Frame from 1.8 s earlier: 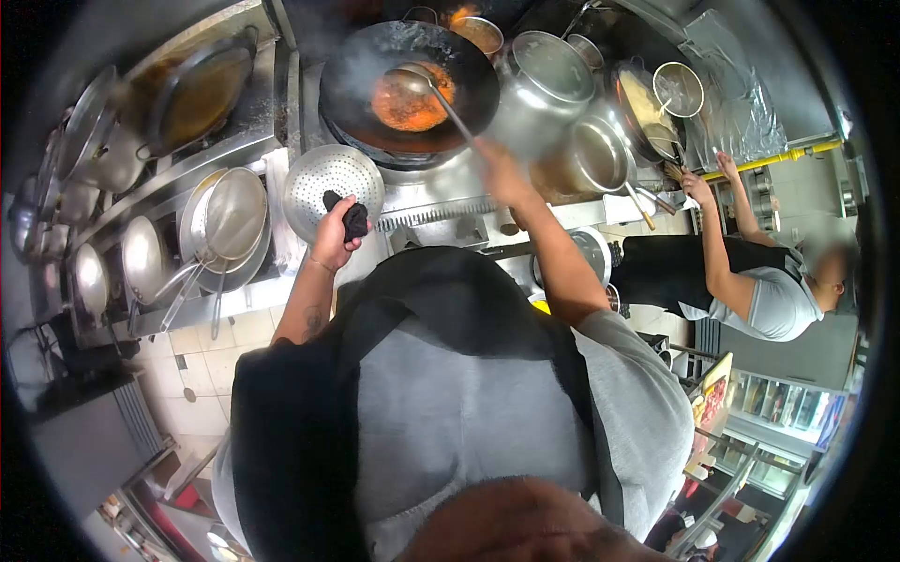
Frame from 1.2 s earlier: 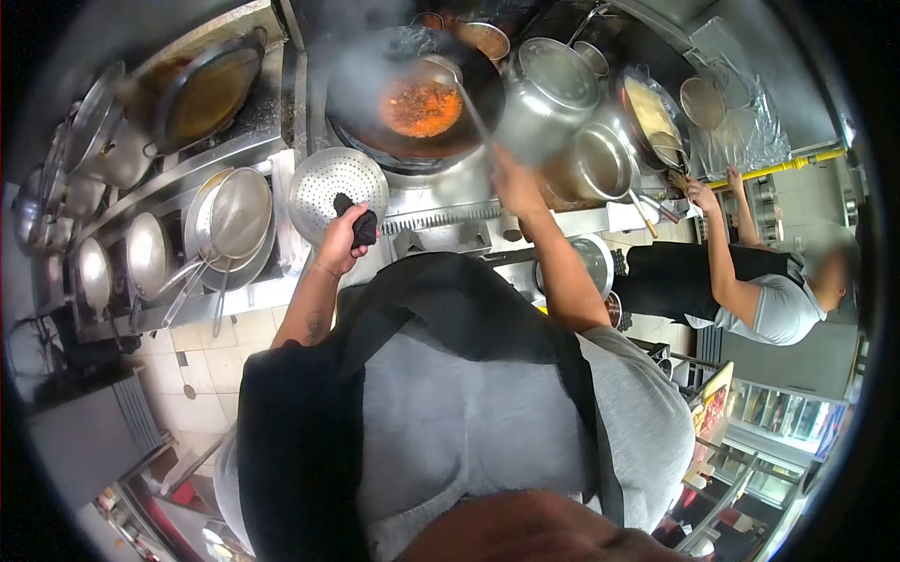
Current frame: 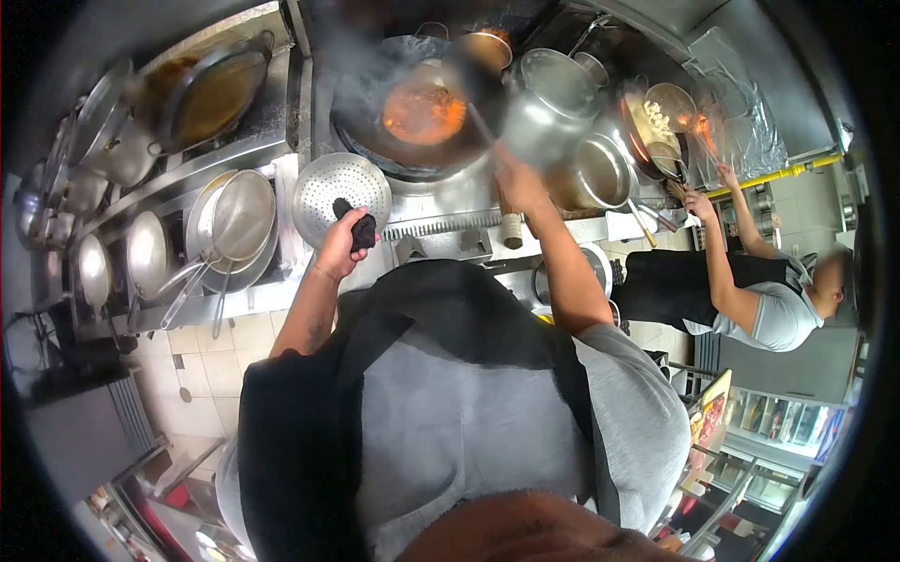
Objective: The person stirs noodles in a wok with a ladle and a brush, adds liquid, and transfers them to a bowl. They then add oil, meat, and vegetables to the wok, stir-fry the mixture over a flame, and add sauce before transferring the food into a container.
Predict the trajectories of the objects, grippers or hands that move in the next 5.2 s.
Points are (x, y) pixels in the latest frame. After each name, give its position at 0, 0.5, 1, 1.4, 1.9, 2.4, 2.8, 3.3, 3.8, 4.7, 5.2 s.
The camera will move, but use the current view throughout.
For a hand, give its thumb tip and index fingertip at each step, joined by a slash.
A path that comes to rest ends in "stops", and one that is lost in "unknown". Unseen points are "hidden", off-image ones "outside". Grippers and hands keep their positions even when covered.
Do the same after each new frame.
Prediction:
large black wok: (419, 103) (419, 103) (419, 103) (421, 108) (411, 129) (413, 135) (416, 118) (415, 114) (413, 118) (417, 128) (420, 123)
long metal ladle: (477, 119) hidden hidden hidden (460, 190) (476, 164) (474, 145) (469, 156) hidden hidden hidden
dark folded cloth: (360, 229) (355, 228) (383, 189) (413, 177) (406, 202) (394, 229) (406, 204) (405, 181) (403, 197) (398, 226) (395, 218)
left hand: (362, 208)/(366, 218) (356, 208)/(361, 217) (375, 161)/(386, 178) (414, 149)/(419, 162) (401, 173)/(406, 177) (394, 210)/(397, 215) (400, 187)/(403, 192) (401, 165)/(404, 172) (402, 162)/(405, 171) (398, 196)/(401, 203) (394, 197)/(399, 202)
right hand: (501, 172)/(497, 144) (499, 169)/(499, 140) (484, 162)/(478, 133) (505, 181)/(504, 155) (520, 267)/(509, 223) (513, 234)/(508, 193) (506, 222)/(501, 183) (507, 223)/(499, 184) (515, 222)/(504, 185) (517, 224)/(510, 183) (515, 229)/(509, 190)

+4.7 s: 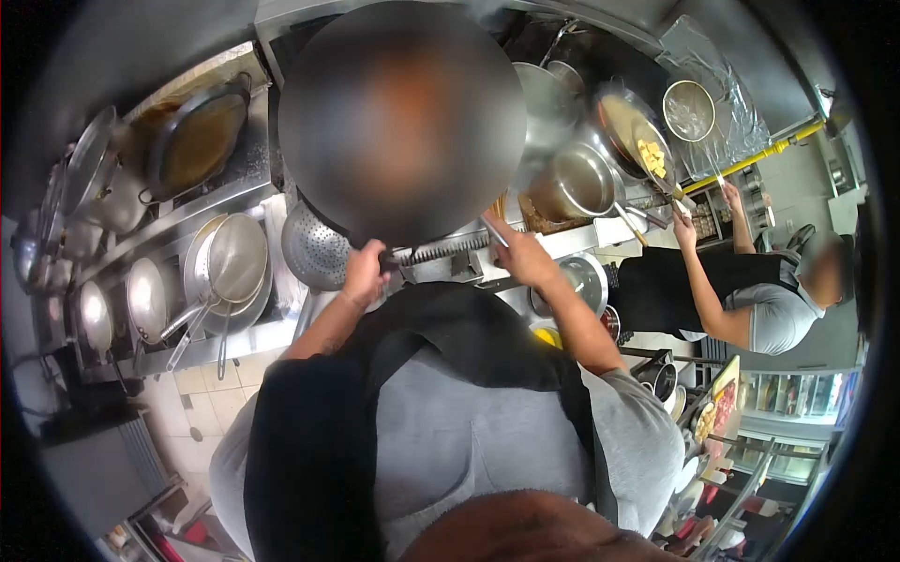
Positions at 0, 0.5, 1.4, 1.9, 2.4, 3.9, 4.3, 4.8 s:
large black wok: (394, 163) (396, 157) (392, 156) (397, 137) stops
long metal ladle: hidden hidden (454, 182) (456, 161) (430, 161) (469, 178) (469, 178) (453, 163)
dark folded cloth: (385, 260) (382, 252) (383, 254) (384, 206) (361, 264) (354, 267) (345, 265) (346, 268)
left hand: (382, 231)/(386, 237) (379, 232)/(385, 236) (381, 229)/(384, 238) (380, 186)/(391, 199) (358, 237)/(369, 255) (354, 244)/(362, 259) (344, 242)/(354, 256) (346, 247)/(353, 258)
right hand: (501, 246)/(490, 207) (499, 252)/(489, 213) (487, 246)/(480, 209) (487, 208)/(487, 182) (472, 210)/(465, 180) (503, 401)/(523, 371) (493, 203)/(487, 156) (489, 222)/(487, 190)

